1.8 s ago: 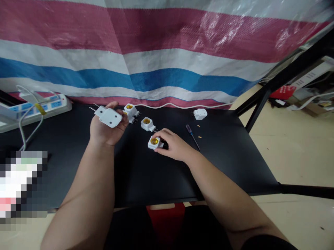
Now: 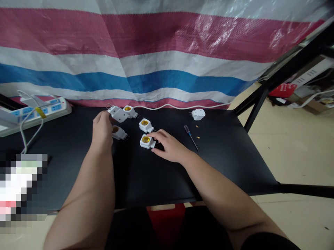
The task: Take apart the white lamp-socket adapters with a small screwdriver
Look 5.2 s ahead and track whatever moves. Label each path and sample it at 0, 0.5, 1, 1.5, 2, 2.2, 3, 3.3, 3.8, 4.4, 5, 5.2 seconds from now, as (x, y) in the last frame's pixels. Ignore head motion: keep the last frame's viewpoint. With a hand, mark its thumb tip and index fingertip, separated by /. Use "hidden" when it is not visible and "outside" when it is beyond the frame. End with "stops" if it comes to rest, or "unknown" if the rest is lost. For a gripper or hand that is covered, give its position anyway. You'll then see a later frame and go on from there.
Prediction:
white lamp-socket adapter: (146, 126) (146, 126) (146, 126) (146, 127) (153, 130) (155, 129) (163, 131) (166, 127) (159, 126) (154, 126) (160, 134) (161, 135)
white lamp-socket adapter: (147, 142) (151, 142) (152, 142) (154, 146) stops
white lamp-socket adapter: (117, 113) (117, 113) (124, 122) (120, 121) stops
small screwdriver with blue and red handle: (189, 135) (189, 135) (189, 135) (189, 135) (189, 135) (189, 135) (189, 135) (189, 135) (189, 135) (182, 128) (180, 124) (182, 124)
left hand: (111, 115)/(115, 115) (112, 113)/(114, 115) (125, 122)/(120, 122) (133, 122)/(129, 110) (133, 123)/(130, 111) (131, 123)/(129, 113) (126, 120)/(124, 115) (127, 113)/(121, 110) (161, 135)/(160, 121) (161, 134)/(157, 117) (165, 139)/(167, 126) (166, 140)/(169, 128)
right hand: (154, 150)/(145, 138) (152, 148)/(152, 145) (152, 150)/(151, 139) (150, 132)/(146, 127) (154, 134)/(155, 133) (156, 133)/(157, 132) (163, 135)/(163, 128) (168, 128)/(169, 119) (163, 129)/(167, 126) (181, 122)/(180, 120) (180, 121)/(191, 120) (183, 121)/(195, 119)

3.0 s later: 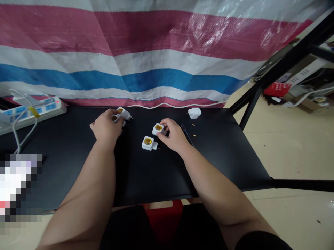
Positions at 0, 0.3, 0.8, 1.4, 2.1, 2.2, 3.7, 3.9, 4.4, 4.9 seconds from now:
white lamp-socket adapter: (159, 129) (162, 125) (154, 124) (150, 125) (156, 132) (156, 133) (151, 126) (149, 129) (142, 127) (142, 124)
small screwdriver with blue and red handle: (186, 133) (186, 133) (186, 133) (177, 126) (174, 121) (176, 121) (178, 126) (176, 130) (171, 132) (170, 126)
left hand: (122, 119)/(120, 114) (123, 112)/(117, 108) (157, 134)/(155, 120) (157, 132)/(153, 115) (161, 137)/(163, 125) (162, 138)/(164, 126) (160, 135)/(155, 120) (157, 136)/(156, 124) (154, 136)/(147, 122) (154, 128)/(146, 123)
right hand: (159, 134)/(159, 127) (164, 127)/(165, 118) (159, 127)/(163, 124) (176, 120)/(175, 118) (174, 119)/(185, 118) (178, 118)/(189, 117) (176, 117)/(183, 131) (173, 124)/(180, 135) (168, 126)/(176, 138) (167, 127)/(169, 129)

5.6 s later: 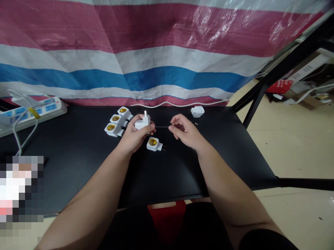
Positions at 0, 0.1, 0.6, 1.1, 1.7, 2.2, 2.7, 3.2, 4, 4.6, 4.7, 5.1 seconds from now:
left hand: (156, 126)/(149, 120) (156, 126)/(149, 120) (148, 115)/(149, 119) (149, 116)/(149, 120) (151, 118)/(148, 119) (149, 118)/(147, 119) (150, 119)/(147, 119) (147, 116)/(145, 118) (156, 129)/(146, 121) (152, 123)/(140, 119) stops
right hand: (168, 126)/(170, 127) (169, 123)/(169, 129) (171, 120)/(170, 127) (171, 121)/(171, 128) (169, 128)/(171, 128) (168, 127)/(171, 131) (169, 124)/(172, 133) (172, 121)/(175, 124) (167, 125)/(174, 138) (165, 131)/(167, 131) (167, 124)/(169, 134) (165, 127)/(168, 129)

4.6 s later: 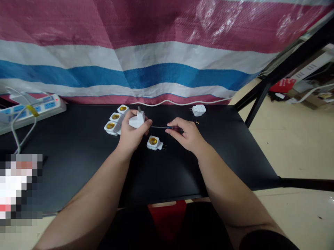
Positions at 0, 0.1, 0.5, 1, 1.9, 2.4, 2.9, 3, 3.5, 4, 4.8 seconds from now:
white lamp-socket adapter: (137, 121) (138, 122) (136, 121) (136, 121) (134, 120) (136, 119) (137, 120) (137, 120) (139, 120) (138, 121) (145, 124)
small screwdriver with blue and red handle: (169, 128) (169, 129) (169, 127) (169, 127) (167, 126) (168, 126) (170, 125) (170, 126) (170, 128) (170, 127) (172, 121)
left hand: (152, 122)/(140, 118) (155, 124)/(139, 118) (154, 122)/(138, 117) (154, 125)/(137, 117) (152, 122)/(136, 116) (148, 117)/(138, 116) (151, 119)/(142, 118) (151, 119)/(141, 118) (152, 120)/(142, 118) (152, 119)/(142, 118) (145, 111)/(151, 117)
right hand: (165, 131)/(167, 131) (167, 123)/(169, 133) (166, 126)/(168, 129) (170, 119)/(170, 128) (169, 117)/(164, 122) (165, 123)/(172, 130) (168, 126)/(170, 123) (167, 125)/(168, 125) (169, 121)/(168, 126) (166, 128)/(169, 126) (171, 119)/(172, 121)

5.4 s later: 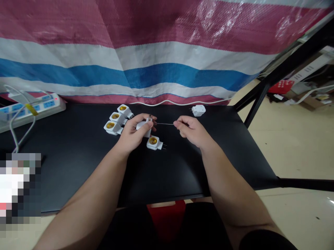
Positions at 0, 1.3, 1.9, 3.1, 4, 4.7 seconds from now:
left hand: (154, 122)/(155, 120) (156, 127)/(153, 127) (157, 128)/(154, 127) (156, 128)/(153, 128) (158, 130)/(155, 130) (159, 131)/(158, 122)
right hand: (172, 121)/(179, 129) (173, 117)/(173, 123) (170, 122)/(174, 120) (179, 108)/(177, 123) (177, 114)/(175, 125) (174, 130)/(182, 125)

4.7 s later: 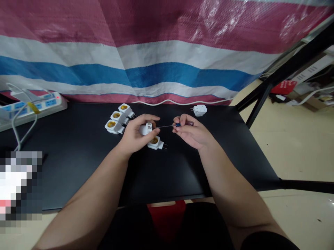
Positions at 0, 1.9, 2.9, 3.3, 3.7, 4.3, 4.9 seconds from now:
left hand: (160, 131)/(159, 121) (153, 124)/(152, 126) (153, 124)/(152, 127) (154, 124)/(153, 126) (159, 129)/(149, 123) (160, 128)/(155, 125) (158, 127)/(154, 126)

